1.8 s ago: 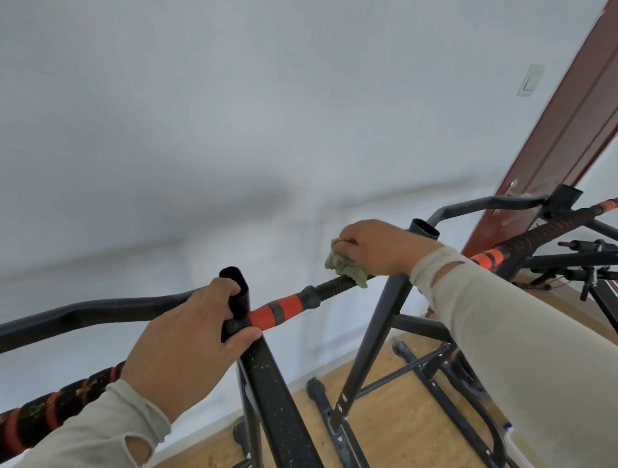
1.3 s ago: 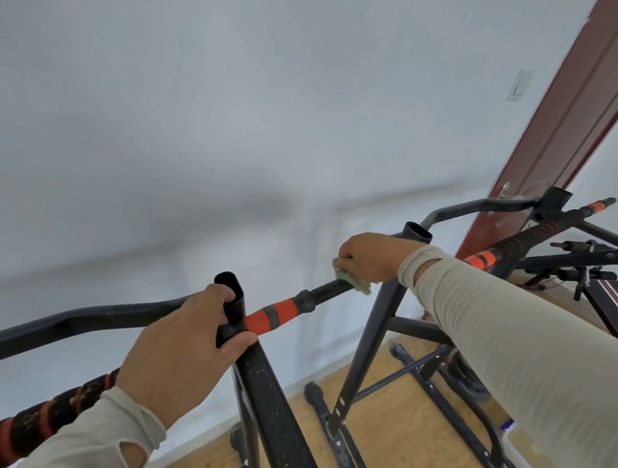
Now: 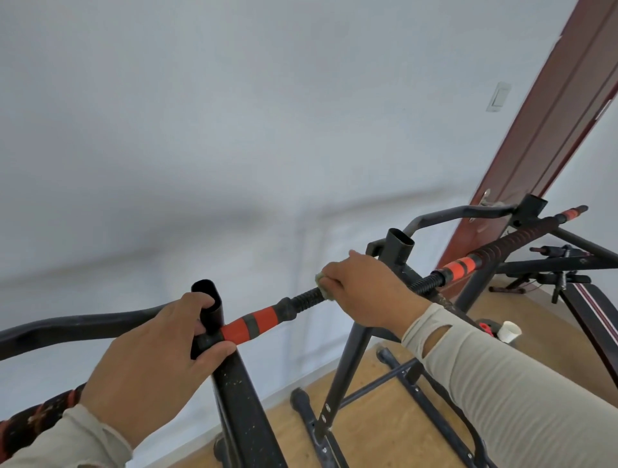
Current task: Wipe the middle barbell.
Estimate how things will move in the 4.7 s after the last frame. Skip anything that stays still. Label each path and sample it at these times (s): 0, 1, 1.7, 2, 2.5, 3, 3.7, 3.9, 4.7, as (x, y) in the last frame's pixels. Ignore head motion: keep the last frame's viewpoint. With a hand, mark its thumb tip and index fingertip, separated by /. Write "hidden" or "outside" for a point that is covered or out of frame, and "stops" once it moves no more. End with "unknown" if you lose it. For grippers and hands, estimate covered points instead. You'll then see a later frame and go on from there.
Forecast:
small green cloth: (324, 286) (307, 290) (316, 303) (299, 295) (325, 283) (324, 296) (330, 285) (352, 261) (339, 287)
black and red barbell with foam grip: (14, 432) outside outside outside outside (0, 444) (3, 440) outside (2, 440)
right hand: (328, 275)/(338, 291) (304, 279)/(322, 297) (316, 291)/(327, 309) (290, 283)/(309, 299) (314, 264)/(332, 276) (321, 283)/(332, 302) (317, 268)/(337, 282) (347, 240)/(358, 258) (343, 279)/(353, 298)

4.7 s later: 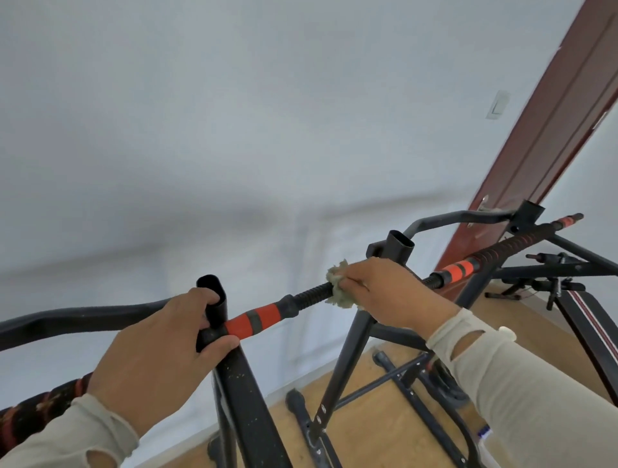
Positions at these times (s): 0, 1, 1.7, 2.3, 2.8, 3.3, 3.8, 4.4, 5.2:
small green cloth: (340, 286) (349, 265) (284, 291) (343, 313) (312, 286) (276, 279) (138, 358) (9, 408) (86, 376)
black and red barbell with foam grip: (12, 425) (10, 427) outside outside outside outside outside outside outside
left hand: (239, 333)/(218, 298) (240, 333)/(217, 295) (240, 334)/(219, 296) (239, 331)/(217, 294) (239, 332)/(219, 296) (124, 360)/(100, 296) outside outside outside
right hand: (345, 278)/(354, 297) (364, 254)/(359, 262) (292, 287)/(289, 303) (346, 301)/(357, 324) (319, 283)/(327, 298) (287, 246)/(277, 271) (145, 345)/(143, 351) (14, 419)/(28, 426) (111, 406)/(75, 375)

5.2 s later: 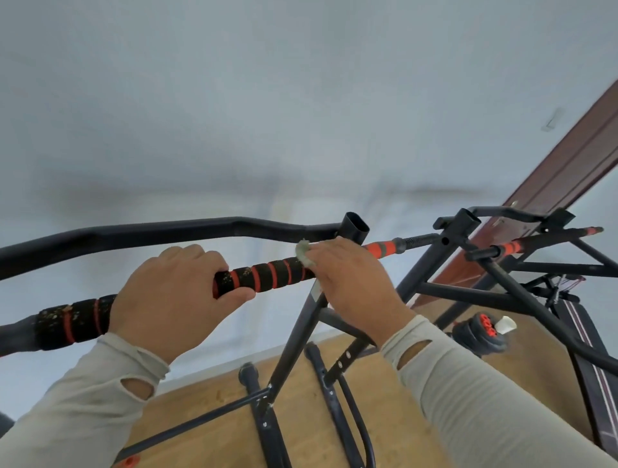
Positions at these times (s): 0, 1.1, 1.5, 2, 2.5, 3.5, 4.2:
small green cloth: (305, 254) (288, 251) (369, 202) (275, 251) (343, 241) (235, 262) (261, 255)
right hand: (319, 274)/(299, 252) (293, 248)/(291, 264) (383, 188)/(364, 199) (283, 260)/(278, 266) (359, 249)/(347, 252) (247, 266)/(248, 281) (265, 253)/(263, 266)

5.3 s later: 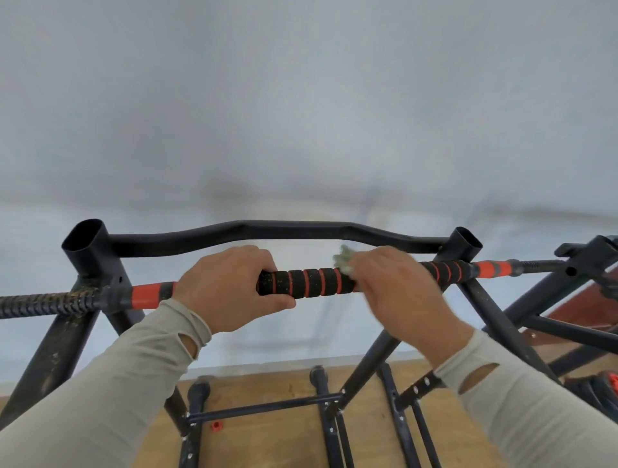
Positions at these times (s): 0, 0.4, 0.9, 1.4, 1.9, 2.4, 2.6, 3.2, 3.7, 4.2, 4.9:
small green cloth: (345, 260) (269, 269) (347, 258) (334, 260) (325, 262) (207, 268) (215, 277) (266, 264) (215, 276) (213, 271) (258, 272)
left hand: (296, 297)/(272, 279) (283, 286)/(263, 282) (298, 298)/(272, 279) (299, 299)/(273, 280) (197, 312)/(176, 289) (180, 283)/(166, 294) (180, 285)/(167, 293) (201, 295)/(177, 284) (206, 279)/(194, 287) (198, 280)/(192, 289) (206, 283)/(196, 287)
right hand: (366, 278)/(352, 266) (277, 277)/(271, 286) (343, 275)/(346, 264) (331, 279)/(325, 265) (326, 275)/(325, 264) (205, 287)/(204, 291) (229, 294)/(216, 281) (270, 266)/(271, 273) (223, 296)/(216, 291) (201, 309)/(196, 306) (261, 272)/(257, 256)

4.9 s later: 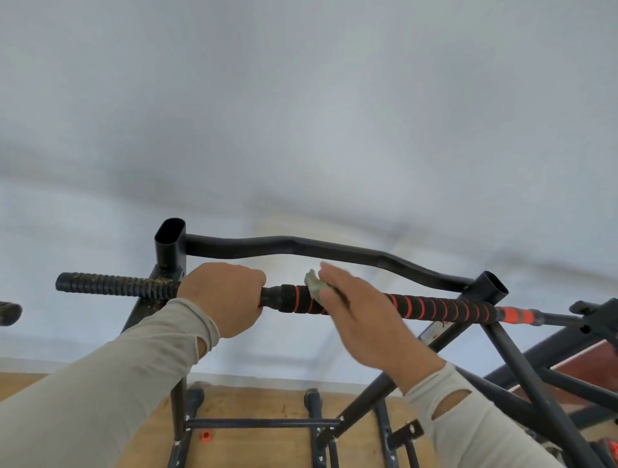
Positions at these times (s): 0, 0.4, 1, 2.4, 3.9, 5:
small green cloth: (317, 287) (314, 285) (345, 283) (325, 288) (477, 296) (473, 296)
black and red barbell with foam grip: (386, 305) (384, 305) (384, 305) (408, 306) (392, 305) (374, 304)
left hand: (262, 290)/(255, 292) (266, 290)/(258, 289) (262, 288)/(254, 292) (315, 298)/(299, 299) (375, 310)/(362, 297) (282, 311)/(279, 290)
right hand: (323, 287)/(315, 272) (317, 285)/(315, 292) (354, 288)/(350, 302) (332, 304)/(326, 290) (497, 321)/(476, 304) (482, 302)/(468, 304)

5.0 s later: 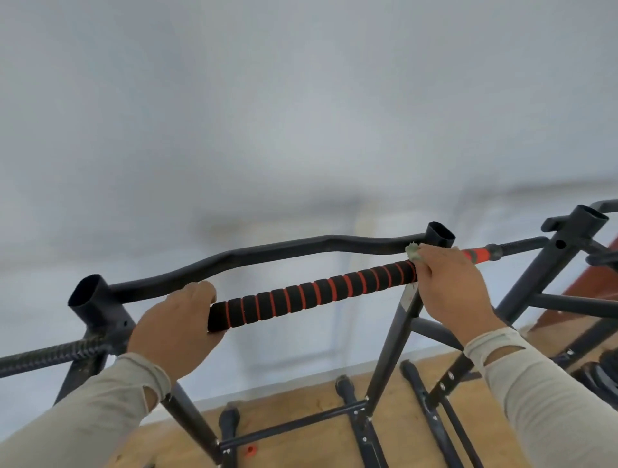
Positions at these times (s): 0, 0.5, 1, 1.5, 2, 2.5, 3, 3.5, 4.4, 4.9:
small green cloth: (414, 254) (222, 302) (428, 264) (296, 282) (272, 285) (405, 254) (210, 297) (398, 260) (224, 299) (409, 256)
black and red barbell with foam grip: (317, 292) (329, 289) (307, 293) (315, 292) (318, 293) (306, 294) (314, 292) (310, 294) (326, 287) (314, 288)
left hand: (225, 328)/(211, 310) (227, 312)/(207, 305) (230, 331)/(204, 312) (231, 325)/(204, 319) (212, 314)/(201, 316) (217, 325)/(194, 312) (207, 319)/(192, 322) (214, 318)/(189, 313) (219, 323)/(203, 320) (208, 308)/(188, 311)
right hand: (422, 258)/(413, 262) (227, 310)/(224, 306) (461, 274)/(455, 269) (298, 287)/(295, 285) (309, 301)/(284, 286) (415, 276)/(400, 258) (207, 330)/(192, 313) (423, 284)/(398, 255) (239, 317)/(223, 303) (431, 282)/(406, 262)

